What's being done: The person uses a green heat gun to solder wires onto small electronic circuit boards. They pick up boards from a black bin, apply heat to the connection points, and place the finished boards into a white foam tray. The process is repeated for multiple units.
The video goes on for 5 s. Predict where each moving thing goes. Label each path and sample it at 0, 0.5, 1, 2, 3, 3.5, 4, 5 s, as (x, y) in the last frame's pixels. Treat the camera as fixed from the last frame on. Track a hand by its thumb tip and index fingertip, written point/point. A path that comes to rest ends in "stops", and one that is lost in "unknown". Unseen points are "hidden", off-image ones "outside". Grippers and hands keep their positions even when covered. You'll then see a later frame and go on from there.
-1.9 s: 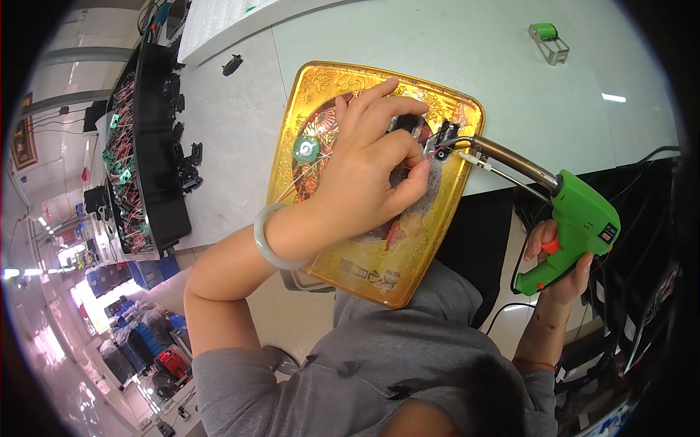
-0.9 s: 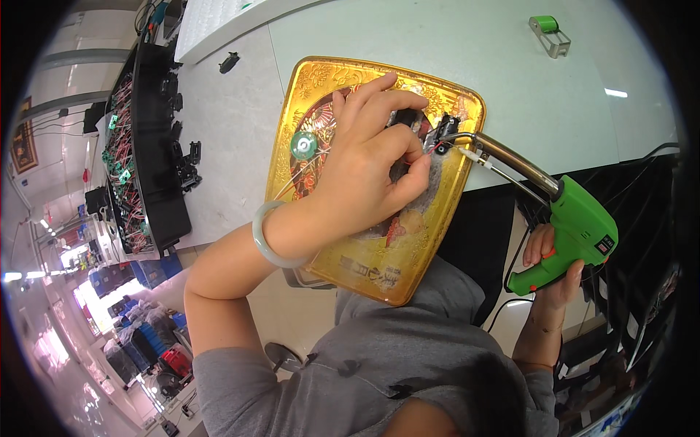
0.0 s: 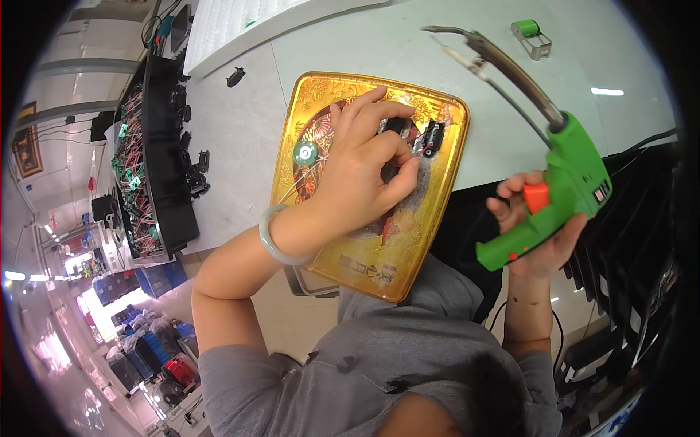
green soldering gun: (571, 169) (534, 156) (551, 136) (565, 124) (566, 125) (597, 145) (473, 239) (456, 245)
green circuit board with wires and speaker: (392, 127) (390, 125) (397, 104) hidden hidden hidden hidden hidden
green circuit board with wires and speaker: hidden hidden hidden hidden outside hidden (300, 252) (374, 296)
left hand: (411, 164)/(395, 165) (408, 161)/(394, 161) (391, 137)/(377, 121) (116, 95)/(104, 101) outside unknown
right hand: (595, 220)/(530, 171) (554, 203)/(487, 155) (568, 181)/(513, 132) (577, 169)/(525, 124) (579, 177)/(519, 124) (595, 203)/(546, 137) (386, 314)/(388, 226) (380, 317)/(378, 251)

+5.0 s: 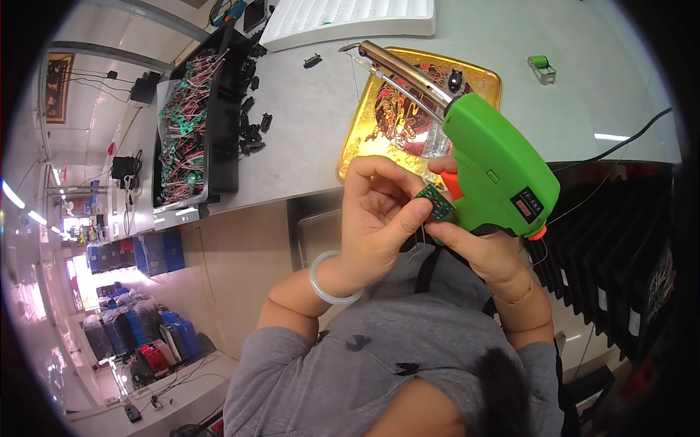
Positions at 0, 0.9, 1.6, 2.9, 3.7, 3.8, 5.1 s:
green soldering gun: (492, 162) (584, 146) (554, 149) (559, 150) (557, 151) (557, 152) (553, 158)
green circuit board with wires and speaker: (434, 203) (329, 120) (418, 99) (412, 107) (413, 108) (413, 108) (389, 100)
left hand: (423, 202)/(396, 168) (392, 110)/(383, 112) (418, 93)/(415, 96) (428, 108)/(425, 108) (429, 108)/(426, 109) (430, 108)/(426, 109) (408, 103)/(403, 103)
right hand: (433, 232)/(441, 164) (550, 186)/(542, 147) (555, 188)/(520, 155) (569, 180)/(537, 167) (567, 180)/(538, 171) (566, 181)/(538, 172) (550, 182)/(528, 162)

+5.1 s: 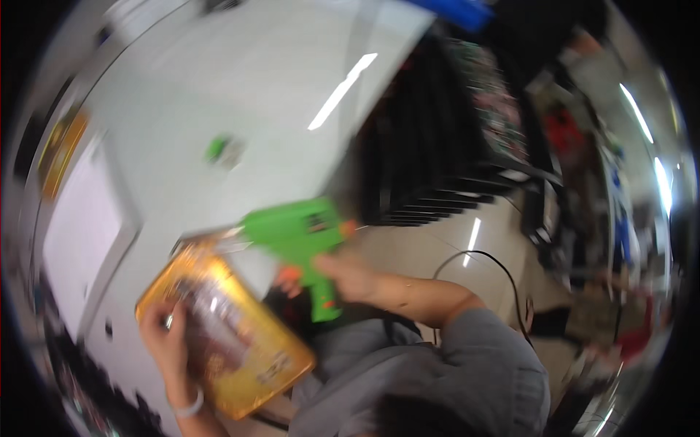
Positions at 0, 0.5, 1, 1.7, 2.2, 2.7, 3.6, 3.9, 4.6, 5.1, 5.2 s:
green soldering gun: (295, 229) (298, 238) (287, 241) (279, 262) (304, 246) (309, 230) (279, 288) (273, 297) (321, 241) (309, 237) (312, 232)
green circuit board with wires and speaker: (167, 321) (155, 313) (160, 313) (167, 312) (181, 317) (187, 315) hidden hidden (166, 304) (164, 299) (163, 298)
left hand: (178, 307)/(176, 311) (165, 296)/(165, 304) (171, 294)/(174, 288) (181, 301)/(175, 298) (192, 312)/(188, 309) (192, 311)/(187, 313) (189, 327)/(186, 323) (186, 328)/(181, 324) (195, 319)/(192, 321) (194, 309)/(191, 308) (194, 308)/(190, 309)
right hand: (311, 257)/(283, 258) (319, 267)/(288, 277) (305, 266)/(277, 278) (303, 279)/(260, 284) (341, 269)/(283, 275) (345, 257)/(298, 256) (304, 312)/(259, 311) (299, 321)/(257, 313) (359, 266)/(305, 270) (346, 257)/(302, 258) (353, 251)/(305, 255)

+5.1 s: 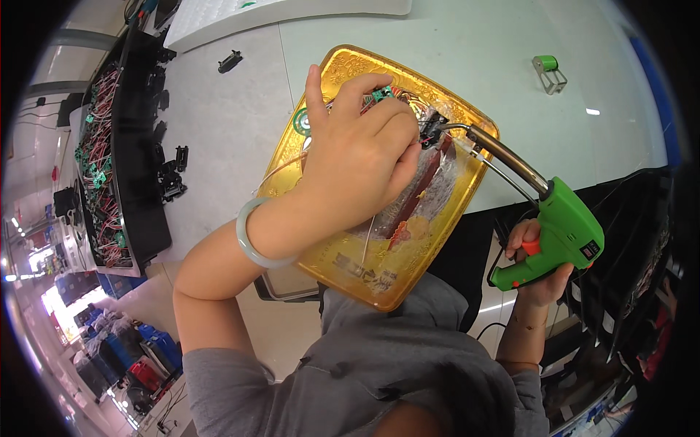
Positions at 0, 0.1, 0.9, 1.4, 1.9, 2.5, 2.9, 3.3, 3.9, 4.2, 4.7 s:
green soldering gun: (567, 222) (568, 221) (563, 214) (560, 213) (557, 218) (553, 227) (564, 231) (570, 224) (607, 176) (561, 77) (571, 48)
green circuit board with wires and speaker: (381, 96) (379, 94) (392, 92) (392, 92) (394, 93) (395, 93) (395, 93) (397, 92) (389, 97) (385, 100) (378, 104)
left hand: (404, 142)/(405, 138) (404, 142)/(402, 138) (405, 147)/(400, 146) (405, 146)/(400, 146) (407, 147)/(400, 147) (410, 147)/(399, 150) (407, 146)/(400, 146) (405, 146)/(399, 146) (407, 146)/(399, 147) (412, 144)/(406, 131) (383, 126)/(372, 112)
right hand: (578, 270)/(533, 221) (581, 270)/(535, 222) (579, 256)/(529, 232) (574, 256)/(526, 222) (568, 259)/(523, 242) (558, 268)/(516, 251) (571, 278)/(523, 240) (583, 276)/(536, 228) (585, 187)/(597, 164) (568, 111)/(580, 79) (564, 80)/(586, 55)

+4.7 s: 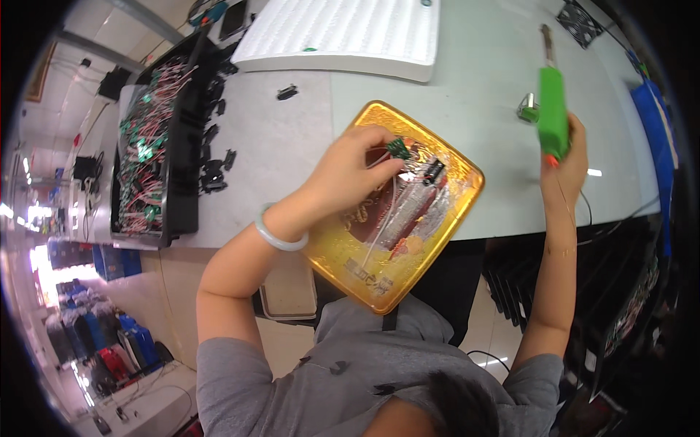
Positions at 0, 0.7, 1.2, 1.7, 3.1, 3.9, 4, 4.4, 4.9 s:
green soldering gun: (552, 109) (587, 197) (598, 237) (596, 233) (587, 210) (588, 203) (588, 203) (587, 201) (586, 208)
gold rectangular tin: (390, 205) (390, 205) (390, 205) (390, 205) (383, 201) (402, 185) stops
green circuit board with wires and speaker: (398, 149) (183, 84) (114, 140) hidden hidden hidden hidden hidden hidden
small black battery holder: (433, 172) (240, 69) hidden hidden hidden hidden hidden hidden hidden
small black battery holder: (287, 93) (287, 93) (287, 93) (287, 93) (287, 93) (320, 116) (383, 194) (403, 209) (420, 204)
left hand: (399, 165)/(393, 153) (182, 82)/(179, 70) (109, 143)/(109, 138) (188, 93)/(187, 69) (354, 189)/(330, 141) (332, 134)/(328, 120) (381, 195)/(378, 178) (411, 215)/(405, 200) (427, 210)/(415, 185)
right hand: (545, 137)/(564, 114) (558, 218)/(558, 179) (560, 257)/(579, 212) (558, 257)/(567, 211) (563, 241)/(562, 198) (570, 227)/(566, 189) (570, 226)/(565, 189) (570, 226)/(566, 188) (566, 232)/(563, 192)

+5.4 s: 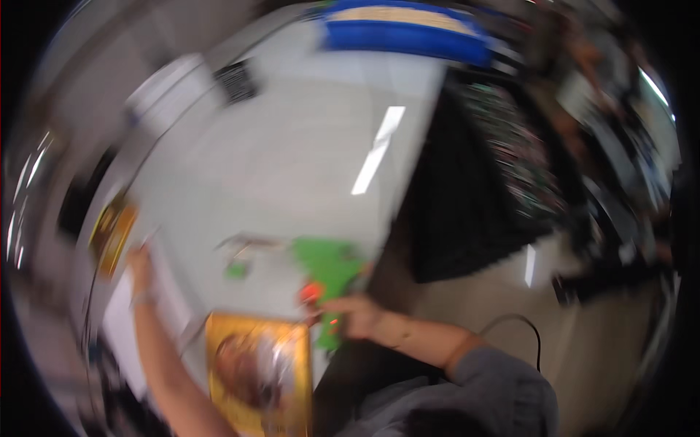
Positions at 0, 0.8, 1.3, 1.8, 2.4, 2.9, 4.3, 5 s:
green soldering gun: (326, 265) (307, 263) (306, 264) (332, 278) (382, 357) (351, 372) (380, 362) (388, 359)
green circuit board with wires and speaker: hidden hidden hidden hidden (331, 422) (322, 417) (330, 434) (351, 422)
left hand: (136, 251)/(138, 257) (115, 243)/(118, 242) (74, 246)/(71, 233) unknown
right hand: (318, 308)/(299, 292) (302, 306)/(285, 294) (300, 308)/(286, 296) (321, 338)/(299, 312) (370, 409)/(346, 377) (355, 421)/(331, 399) (370, 408)/(349, 380) (373, 404)/(357, 377)

